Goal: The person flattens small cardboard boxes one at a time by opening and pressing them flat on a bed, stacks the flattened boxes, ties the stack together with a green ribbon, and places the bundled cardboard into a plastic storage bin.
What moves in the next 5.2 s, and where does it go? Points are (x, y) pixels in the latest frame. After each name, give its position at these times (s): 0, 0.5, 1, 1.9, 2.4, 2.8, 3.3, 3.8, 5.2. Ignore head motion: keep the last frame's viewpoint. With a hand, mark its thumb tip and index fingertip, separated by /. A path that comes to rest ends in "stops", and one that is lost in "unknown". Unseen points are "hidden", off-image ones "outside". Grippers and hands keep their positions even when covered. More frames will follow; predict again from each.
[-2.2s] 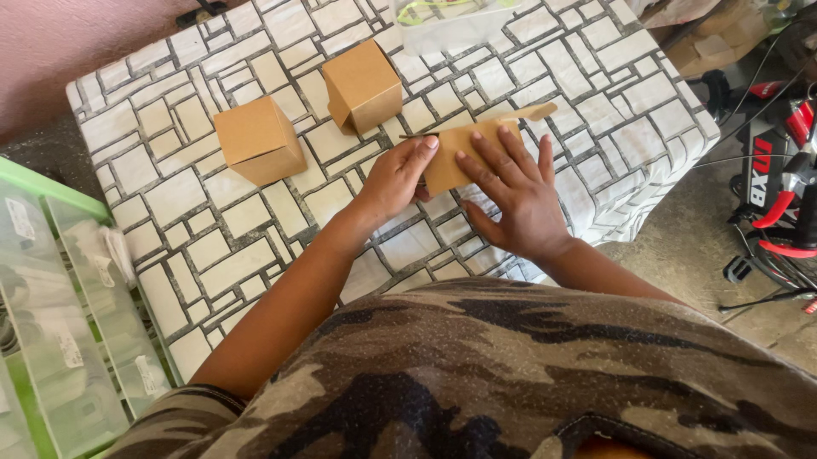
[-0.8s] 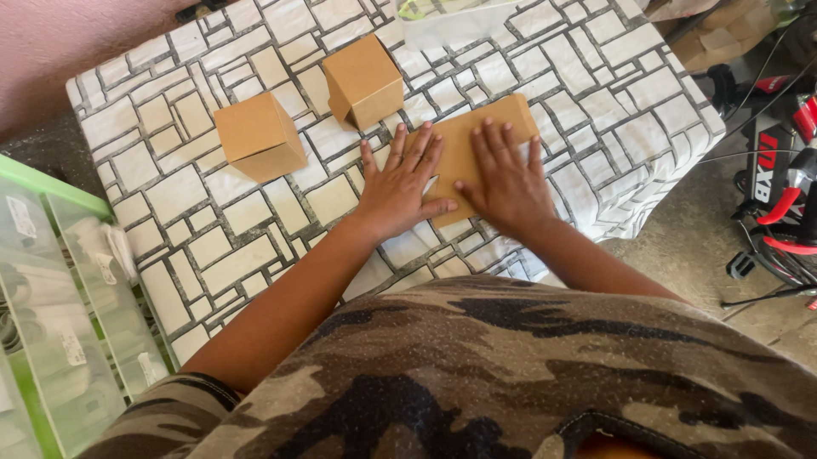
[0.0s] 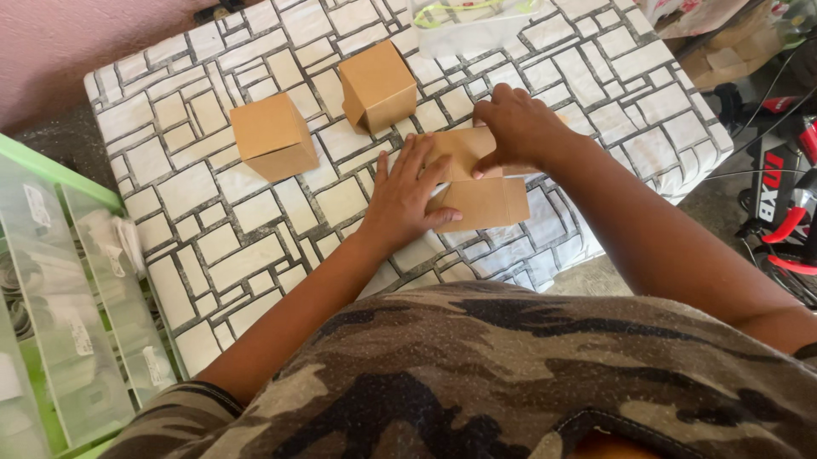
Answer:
small brown cardboard box: (472, 176) (516, 129) (511, 129) (535, 120) stops
small brown cardboard box: (378, 87) (378, 87) (388, 84) (433, 124) (431, 129) (425, 145) (422, 150) (417, 132) (430, 155)
left hand: (461, 218)/(447, 159) (410, 147)/(404, 103) (402, 123)/(356, 37) (430, 156)/(391, 97) (421, 140)/(401, 106) (446, 169)/(416, 93) (442, 179)/(422, 100) (400, 96)/(404, 121) (429, 154)/(418, 96)
right hand: (481, 178)/(480, 127) (546, 120)/(570, 104) (509, 108)/(523, 82) (468, 120)/(460, 91) (467, 121)/(460, 97) (454, 135)/(444, 113) (456, 165)/(439, 100) (435, 143)/(445, 94) (468, 130)/(459, 120)

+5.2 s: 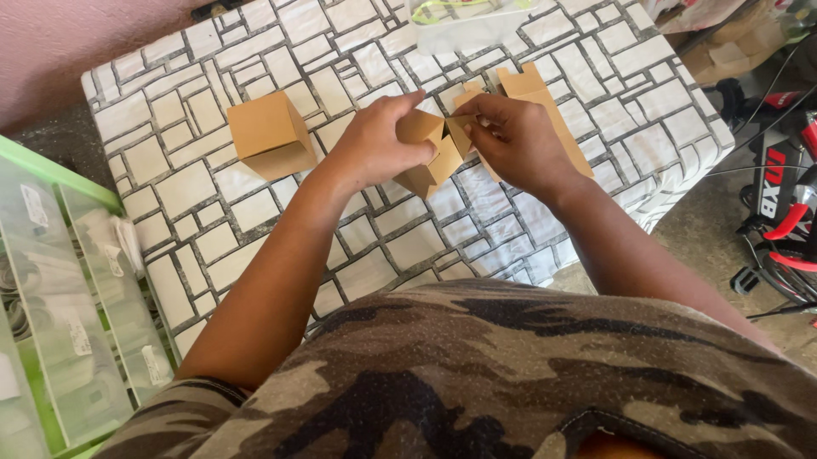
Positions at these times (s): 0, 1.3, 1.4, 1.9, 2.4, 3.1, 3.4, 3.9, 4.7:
left hand: (427, 152)/(417, 93) (418, 130)/(428, 90) (425, 152)/(432, 100) (432, 144)/(423, 105) (389, 138)/(401, 122) (377, 146)/(396, 106) (450, 188)/(444, 94) (443, 198)/(451, 112) (439, 206)/(455, 118)
right hand: (467, 128)/(458, 118) (460, 175)/(467, 161) (457, 174)/(464, 161) (460, 179)/(466, 169) (510, 129)/(498, 129) (466, 174)/(471, 117) (454, 185)/(465, 119) (467, 204)/(463, 150) (464, 195)/(461, 153)

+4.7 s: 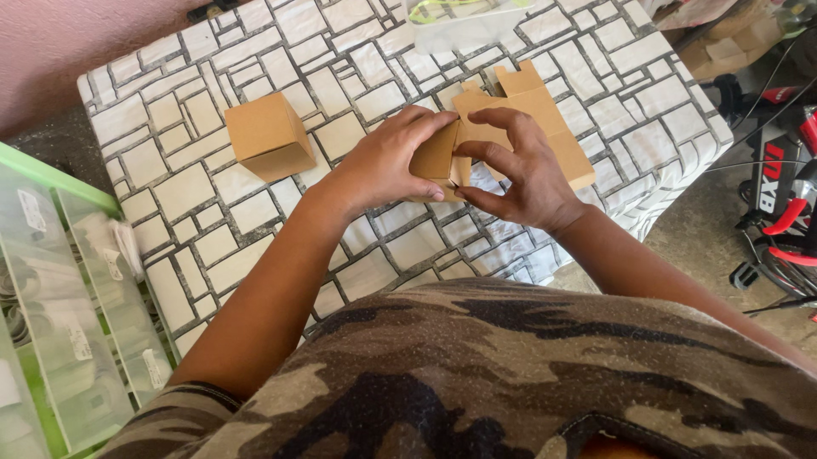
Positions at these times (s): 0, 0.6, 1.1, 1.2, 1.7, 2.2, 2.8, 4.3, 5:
small brown cardboard box: (438, 156) (437, 160) (444, 162) (447, 163) (449, 160) (453, 162) (457, 169) (444, 132) (445, 134)
left hand: (439, 205)/(454, 117) (437, 207)/(450, 125) (444, 208)/(453, 128) (449, 207)/(454, 128) (451, 202)/(449, 125) (457, 202)/(449, 127) (457, 210)/(457, 132) (449, 175)/(428, 95) (448, 178)/(423, 96)
right hand: (463, 194)/(460, 152) (456, 202)/(454, 160) (462, 203)/(473, 161) (462, 198)/(477, 158) (471, 160)/(468, 119) (479, 152)/(471, 131) (484, 166)/(490, 152) (503, 131)/(481, 101) (511, 123)/(505, 105)

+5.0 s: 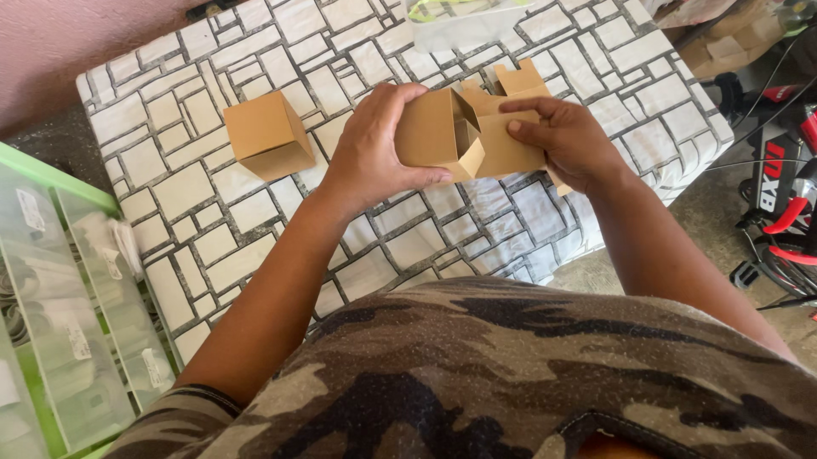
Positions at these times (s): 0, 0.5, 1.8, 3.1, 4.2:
small brown cardboard box: (526, 87) (526, 87) (526, 87) (526, 87) (489, 197)
small brown cardboard box: (444, 133) (453, 154) (459, 163) (511, 129) (459, 150)
left hand: (448, 177)/(423, 95) (442, 136)/(415, 107) (452, 164)/(444, 107) (468, 111)/(449, 95) (426, 121)/(435, 122)
right hand: (511, 121)/(505, 103) (497, 129)/(497, 96) (483, 183)/(471, 164) (539, 115)/(549, 91) (488, 135)/(507, 98)

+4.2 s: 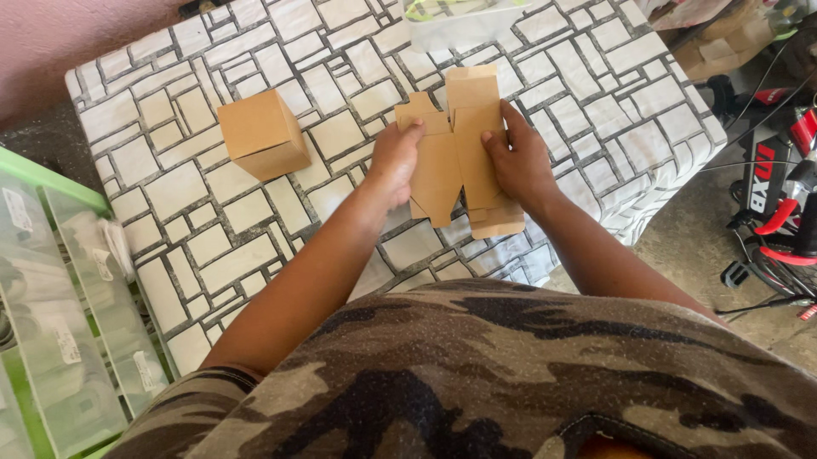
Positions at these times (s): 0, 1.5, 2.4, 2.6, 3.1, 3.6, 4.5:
small brown cardboard box: (456, 150) (456, 150) (464, 183) stops
small brown cardboard box: (263, 135) (263, 135) (273, 133) (276, 132) (430, 117) (439, 125) (449, 131)
left hand: (422, 121)/(431, 122) (443, 161)/(413, 111) (330, 147)/(287, 63) (295, 167)/(263, 86) (415, 122)/(416, 83) (424, 137)/(430, 100) (454, 156)/(425, 90)
right hand: (485, 135)/(504, 98) (475, 146)/(485, 106) (523, 122)/(534, 84) (515, 122)/(525, 82) (455, 139)/(472, 55) (461, 159)/(486, 109) (479, 154)/(498, 113)

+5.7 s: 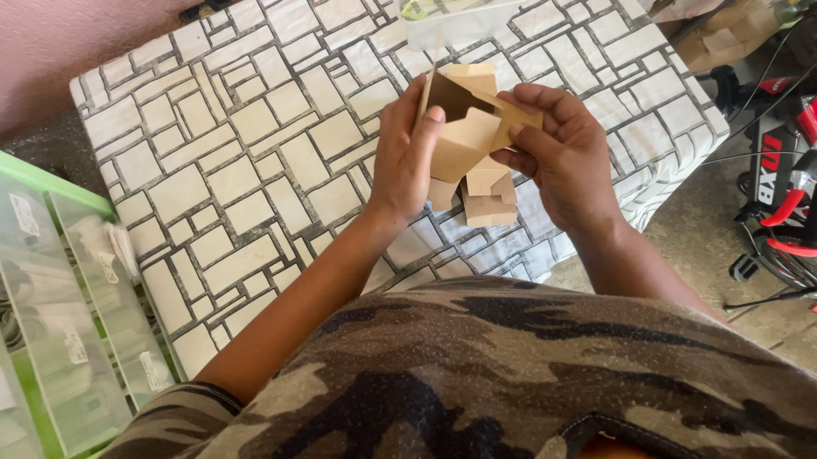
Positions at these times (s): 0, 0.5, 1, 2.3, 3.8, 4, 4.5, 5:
small brown cardboard box: (462, 125) (483, 127) (483, 108) (470, 119) (475, 133) (467, 120) (466, 122) (466, 126)
left hand: (438, 110)/(432, 73) (460, 132)/(443, 73) (478, 159)/(473, 112) (472, 179)/(456, 66) (464, 170)/(469, 86) (466, 163)/(460, 74) (465, 167)/(460, 75) (461, 169)/(460, 78)
right hand: (519, 122)/(516, 92) (521, 94)/(517, 93) (538, 73)/(533, 82) (529, 75)/(498, 82) (531, 133)/(508, 88) (551, 121)/(536, 72) (543, 115)/(535, 107) (546, 109)/(561, 70)

